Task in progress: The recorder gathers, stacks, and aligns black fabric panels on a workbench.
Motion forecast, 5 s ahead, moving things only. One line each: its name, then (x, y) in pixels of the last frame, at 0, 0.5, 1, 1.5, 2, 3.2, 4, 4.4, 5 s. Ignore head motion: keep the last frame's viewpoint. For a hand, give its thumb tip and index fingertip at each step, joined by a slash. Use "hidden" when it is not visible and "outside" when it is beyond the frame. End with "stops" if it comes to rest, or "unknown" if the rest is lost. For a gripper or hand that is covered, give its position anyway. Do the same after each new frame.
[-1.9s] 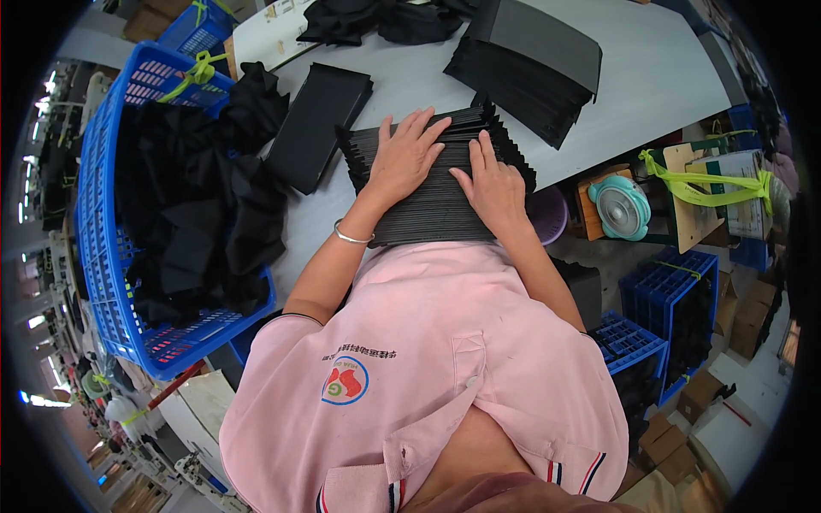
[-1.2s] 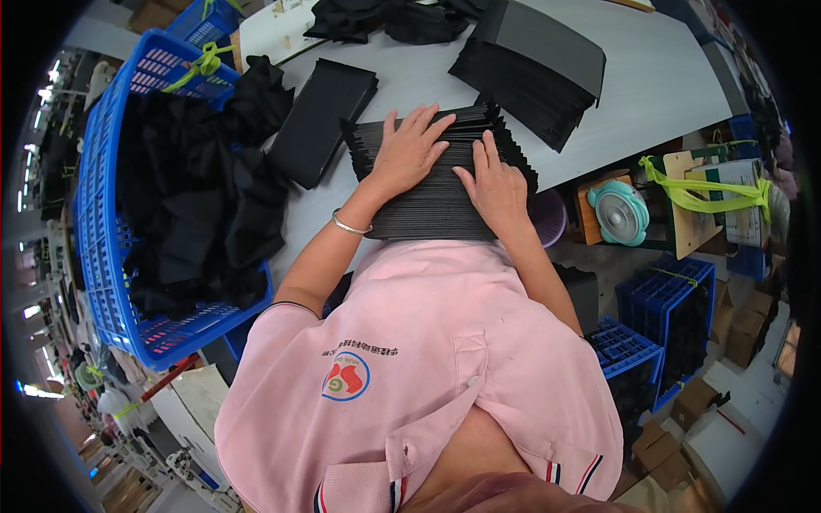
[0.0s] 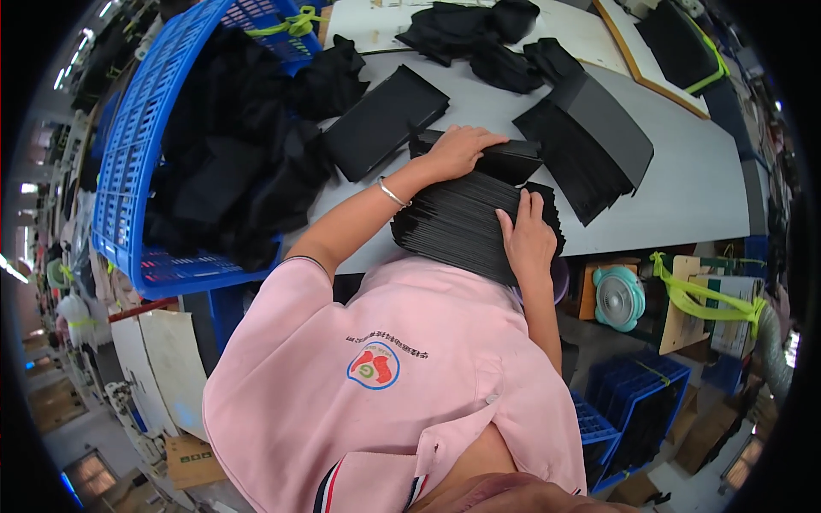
thick stack of black fabric panels: (472, 224) (473, 214) (471, 220) (470, 221) (471, 221) (470, 224) (515, 166) (512, 177) (552, 176)
thin bunch of black fabric panels: (481, 154) (391, 87) (368, 98) (363, 96) (374, 40) hidden hidden hidden hidden
leaning stack of black fabric panels: (588, 144) (588, 144) (588, 144) (588, 144) (588, 144) (588, 144) (588, 144) (588, 144) (607, 159)
left hand: (482, 158)/(504, 142) (367, 60)/(370, 46) (344, 70)/(352, 67) (339, 73)/(351, 79) (363, 66)/(350, 48) (486, 191)/(477, 182) (469, 168)/(478, 183) (474, 165)/(470, 182) (547, 158)/(539, 174)
right hand: (501, 212)/(527, 193) (501, 211)/(527, 193) (499, 213)/(527, 194) (495, 213)/(525, 193) (495, 213)/(525, 195) (501, 288)/(501, 282) (512, 165)/(530, 140) (609, 111)/(637, 91) (623, 156)/(645, 153)

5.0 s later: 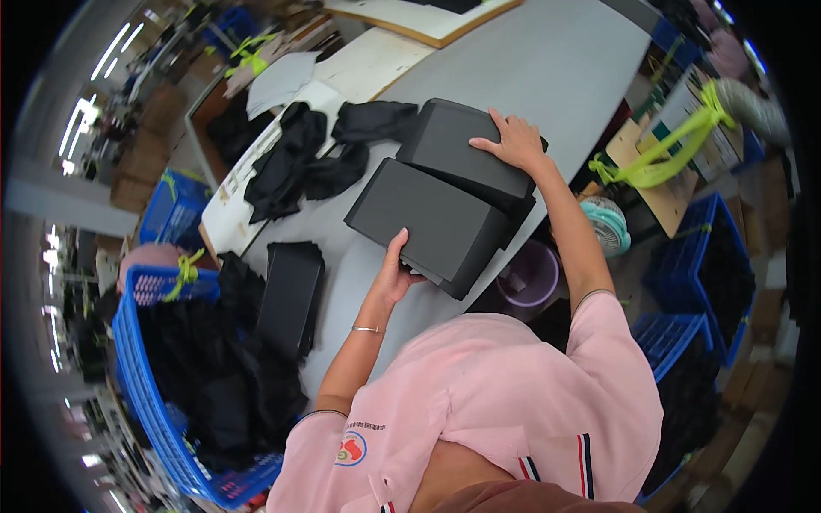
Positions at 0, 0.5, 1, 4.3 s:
thick stack of black fabric panels: (430, 228) (513, 171) (548, 157) (510, 159)
leaning stack of black fabric panels: (472, 151) (560, 104) stops
tall stack of black fabric panels: hidden hidden (564, 370) (560, 286)
left hand: (405, 229)/(424, 232) (465, 162)/(475, 177) (467, 121)/(474, 134) (512, 330)/(498, 282)
right hand: (472, 143)/(493, 112) (583, 206)/(606, 192) (538, 365)/(546, 367) (597, 293)/(589, 282)

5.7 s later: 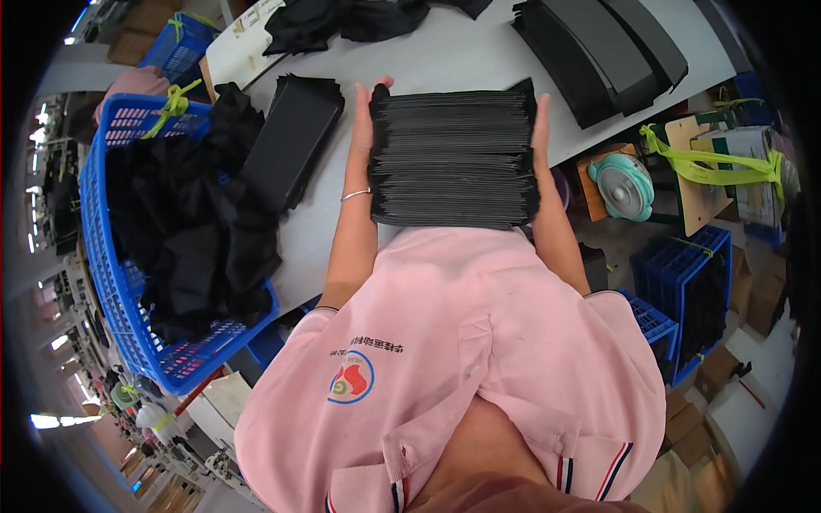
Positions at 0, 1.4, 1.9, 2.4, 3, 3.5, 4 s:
left hand: (354, 84)/(388, 81) (458, 191)/(447, 101) stops
right hand: (545, 96)/(517, 95) (536, 231)/(542, 205) (519, 241)/(518, 219) (519, 243)/(519, 225) (523, 250)/(516, 235) (520, 244)/(517, 232) (515, 241)/(508, 216)

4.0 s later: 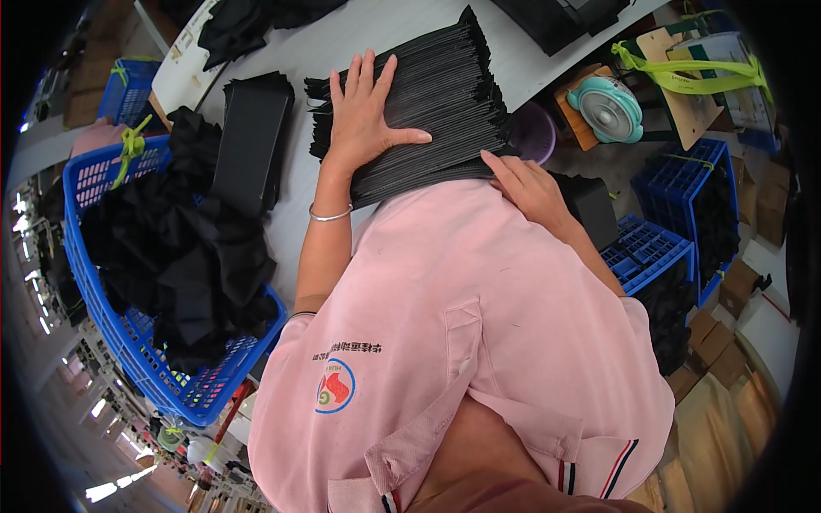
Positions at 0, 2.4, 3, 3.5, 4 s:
right hand: (503, 183)/(488, 159) (499, 175)/(483, 144) (504, 176)/(485, 150) (494, 172)/(481, 140) (488, 171)/(483, 135)

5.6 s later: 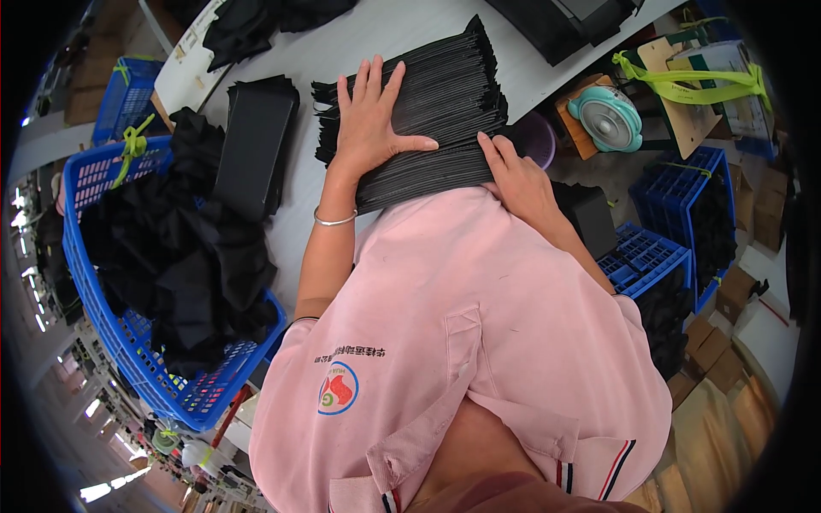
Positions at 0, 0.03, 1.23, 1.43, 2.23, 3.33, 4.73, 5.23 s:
right hand: (488, 184)/(484, 136) (488, 184)/(484, 137) (492, 185)/(485, 144) (490, 185)/(480, 127) (497, 178)/(481, 139) (464, 170)/(477, 119) (456, 161)/(470, 116) (459, 157)/(469, 117)

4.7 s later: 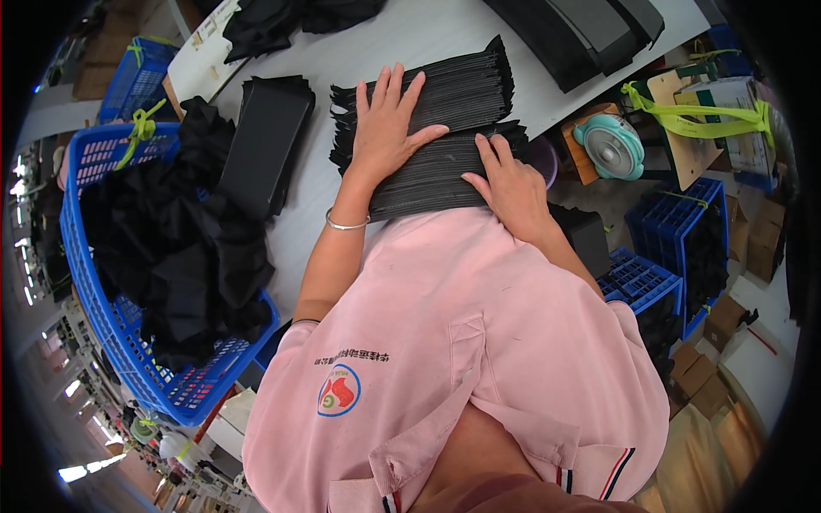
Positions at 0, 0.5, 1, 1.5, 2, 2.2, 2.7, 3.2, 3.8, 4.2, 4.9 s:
right hand: (465, 178)/(482, 136) (468, 175)/(482, 137) (457, 168)/(480, 120) (462, 164)/(483, 130) (456, 160)/(481, 115) (455, 156)/(481, 112) (459, 152)/(482, 122) (455, 151)/(482, 115) (456, 142)/(482, 110) (455, 141)/(482, 112) (453, 135)/(482, 99)

